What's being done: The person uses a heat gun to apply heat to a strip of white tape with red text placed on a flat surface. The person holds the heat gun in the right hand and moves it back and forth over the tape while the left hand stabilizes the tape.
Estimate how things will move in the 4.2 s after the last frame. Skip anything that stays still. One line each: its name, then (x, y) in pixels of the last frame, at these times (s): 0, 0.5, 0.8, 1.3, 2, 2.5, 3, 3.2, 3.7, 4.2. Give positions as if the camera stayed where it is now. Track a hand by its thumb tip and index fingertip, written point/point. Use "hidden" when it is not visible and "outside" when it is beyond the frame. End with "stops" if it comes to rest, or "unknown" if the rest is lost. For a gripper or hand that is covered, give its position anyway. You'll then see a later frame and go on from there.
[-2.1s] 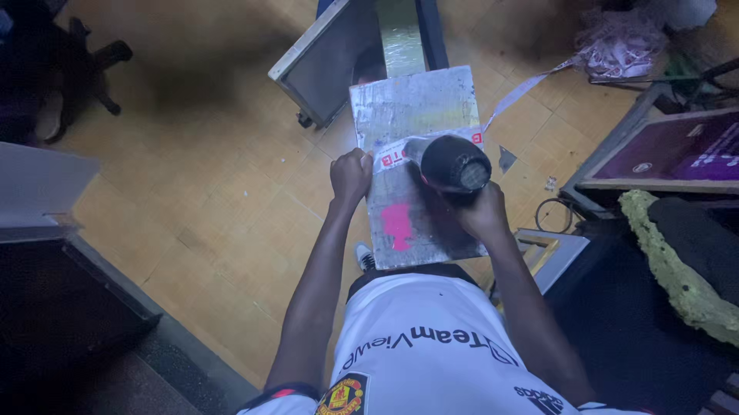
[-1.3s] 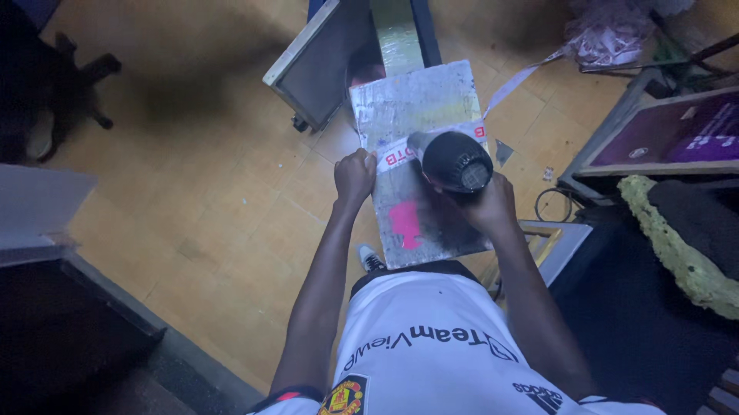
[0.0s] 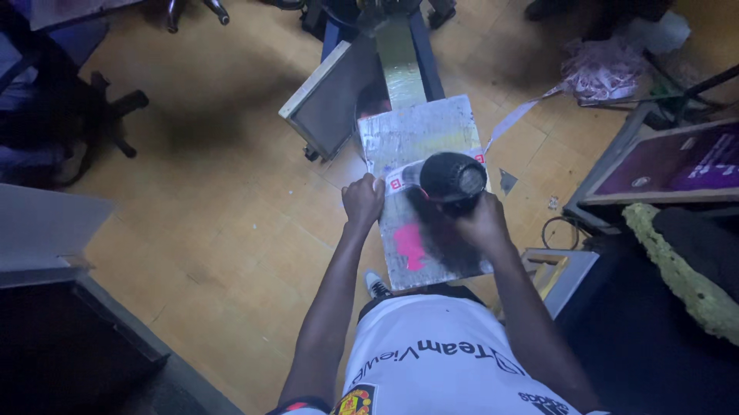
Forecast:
black heat gun: (450, 181) (461, 184) (455, 188) (452, 187) (460, 183) (462, 179) (459, 180) (456, 181) (464, 188) (471, 187)
white tape with red DTB text: (402, 178) (419, 171) (408, 176) (406, 179) (402, 180) (415, 171) (413, 172) (405, 174) (412, 175) (413, 174)
left hand: (381, 178)/(375, 189) (398, 186)/(406, 170) (387, 192)/(390, 178) (373, 185)/(367, 192) (344, 199)/(342, 202) (409, 200)/(409, 182) (404, 204)/(404, 187) (404, 203)/(404, 187) (413, 197)/(415, 185) (398, 192)/(397, 177)
right hand: (452, 214)/(461, 202) (452, 224)/(462, 213) (446, 225)/(460, 199) (449, 214)/(460, 203) (455, 214)/(466, 200) (465, 214)/(474, 202) (465, 207)/(470, 198) (455, 214)/(464, 203) (459, 220)/(472, 208) (460, 215)/(479, 199)

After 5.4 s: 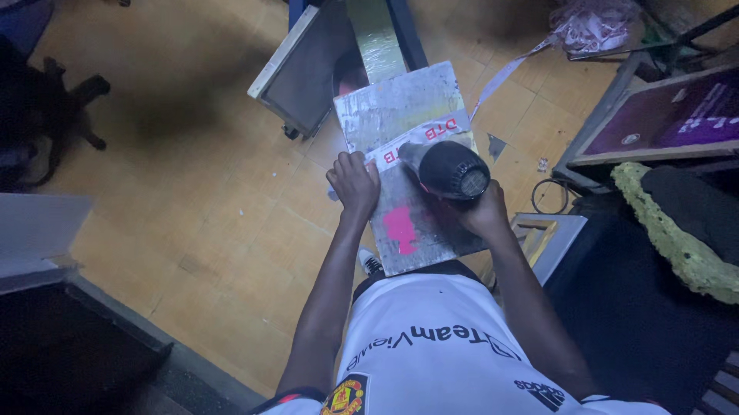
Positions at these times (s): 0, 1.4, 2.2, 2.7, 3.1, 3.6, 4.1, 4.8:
black heat gun: (449, 169) (445, 172) (442, 158) (421, 169) (439, 167) (444, 169) (436, 181) (442, 184)
white tape with red DTB text: (398, 148) (392, 152) (399, 150) (384, 153) (392, 151) (399, 147) (406, 145) (408, 144)
left hand: (374, 164)/(362, 160) (335, 171)/(336, 157) (383, 176)/(377, 159) (377, 177)/(371, 158) (374, 176)/(369, 161) (381, 175)/(373, 158) stops
right hand: (445, 199)/(459, 186) (440, 202)/(454, 187) (445, 188)/(455, 180) (415, 193)/(431, 189) (438, 194)/(445, 183) (445, 198)/(455, 190) (439, 208)/(444, 203) (433, 208)/(446, 190)

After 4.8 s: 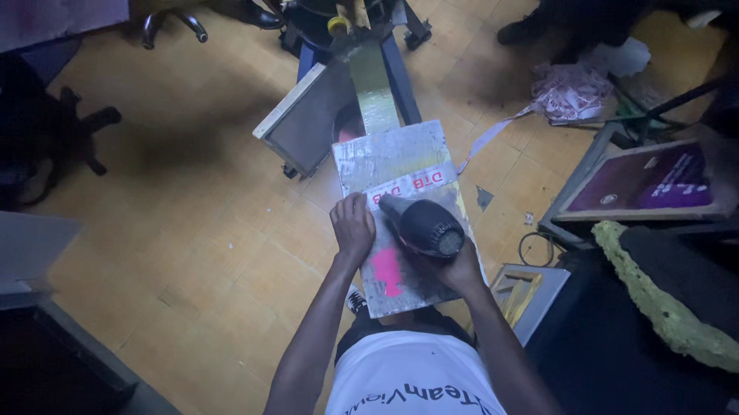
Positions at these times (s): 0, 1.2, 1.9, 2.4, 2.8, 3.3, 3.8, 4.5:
black heat gun: (428, 227) (445, 213) (436, 220) (424, 218) (424, 219) (420, 227) (428, 226) (441, 226)
white tape with red DTB text: (400, 188) (394, 193) (386, 200) (408, 189) stops
left hand: (368, 212)/(366, 196) (354, 204)/(343, 207) (329, 223)/(323, 221) (380, 220)/(377, 204) (380, 220)/(376, 205) (377, 223)/(376, 204) (376, 223)/(374, 206) (374, 219)/(366, 199)
right hand: (419, 249)/(432, 233) (426, 237)/(451, 224) (423, 241)/(436, 232) (429, 245)/(438, 233) (425, 242)/(433, 234) (429, 250)/(437, 236) (436, 251)/(444, 240) (440, 247)/(445, 238)

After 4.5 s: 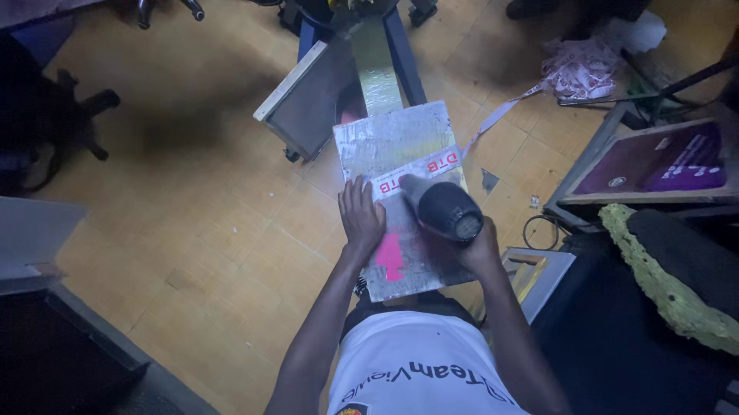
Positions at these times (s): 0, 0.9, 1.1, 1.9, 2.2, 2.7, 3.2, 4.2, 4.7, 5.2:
black heat gun: (446, 211) (491, 202) (511, 198) (558, 172) (570, 163) (578, 160) (591, 152) (603, 142) (600, 145) (593, 134)
white tape with red DTB text: (410, 173) (439, 170) (451, 164) (497, 142) (505, 137) (511, 132) (511, 131) (515, 133) (507, 135) (528, 121)
left hand: (377, 204)/(369, 184) (407, 197)/(400, 207) (420, 193)/(413, 203) (466, 177)/(458, 190) (476, 175)/(468, 187) (478, 173)/(470, 184) (480, 170)/(471, 182) (474, 172)/(470, 181) (445, 191)/(439, 198) (491, 158)/(488, 145)
right hand: (445, 232)/(450, 223) (480, 220)/(490, 219) (502, 217)/(516, 212) (539, 187)/(557, 185) (553, 182)/(569, 176) (562, 182)/(577, 170) (574, 172)/(585, 155) (582, 160)/(593, 151) (576, 165)/(587, 151) (580, 157)/(590, 147)

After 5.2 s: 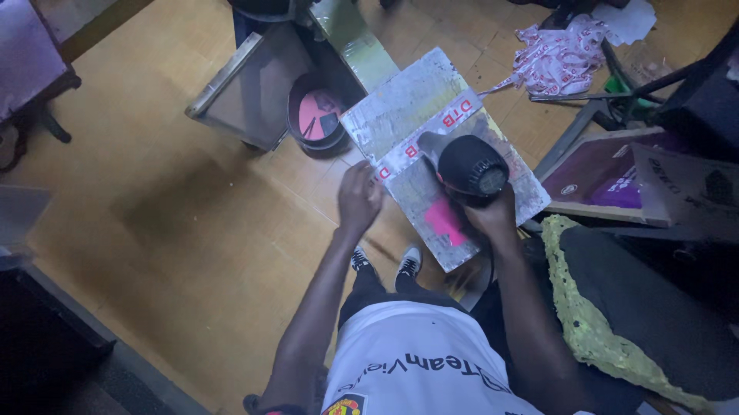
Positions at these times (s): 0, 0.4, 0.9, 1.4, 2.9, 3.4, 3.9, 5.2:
black heat gun: (470, 166) (451, 165) (463, 168) (466, 169) (437, 189) (447, 192) (436, 197) (445, 190)
white tape with red DTB text: (416, 145) (433, 131) (430, 135) (422, 140) (407, 150) (407, 150) (405, 152) (399, 156)
left hand: (378, 182)/(375, 169) (412, 180)/(405, 159) (409, 183)/(402, 164) (400, 187)/(393, 167) (380, 194)/(375, 179) (378, 194)/(374, 179) (378, 195)/(374, 179) (374, 196)/(355, 174)
right hand: (456, 189)/(468, 179) (451, 190)/(464, 175) (452, 193)/(477, 179) (460, 191)/(474, 182) (436, 215)/(450, 204) (439, 218)/(456, 209) (435, 222)/(451, 203) (437, 215)/(458, 198)

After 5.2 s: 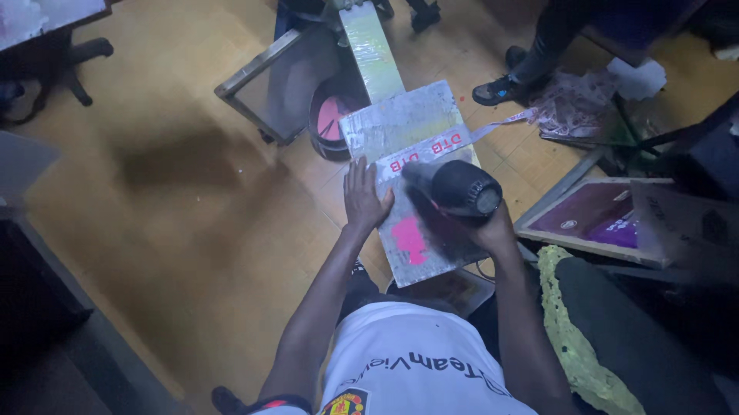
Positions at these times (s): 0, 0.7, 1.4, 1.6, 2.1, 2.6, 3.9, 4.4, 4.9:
black heat gun: (461, 189) (438, 166) (458, 162) (449, 163) (456, 161) (453, 162) (449, 161) (447, 157) (461, 162)
white tape with red DTB text: (419, 154) (398, 166) (407, 159) (393, 166) (397, 169) (395, 168) (388, 168) (398, 158) (399, 161)
left hand: (390, 189)/(375, 165) (389, 192)/(383, 172) (388, 190)/(384, 168) (387, 190)/(378, 166) (384, 180)/(370, 162) (370, 178)/(354, 177) (331, 180)/(325, 176) (390, 179)/(385, 166) (394, 181)/(388, 167)
right hand: (450, 211)/(471, 199) (441, 195)/(451, 184) (458, 191)/(469, 177) (448, 192)/(460, 175) (451, 189)/(466, 169) (449, 187)/(462, 178) (433, 184)/(452, 166) (441, 177)/(458, 164) (444, 180)/(466, 163)

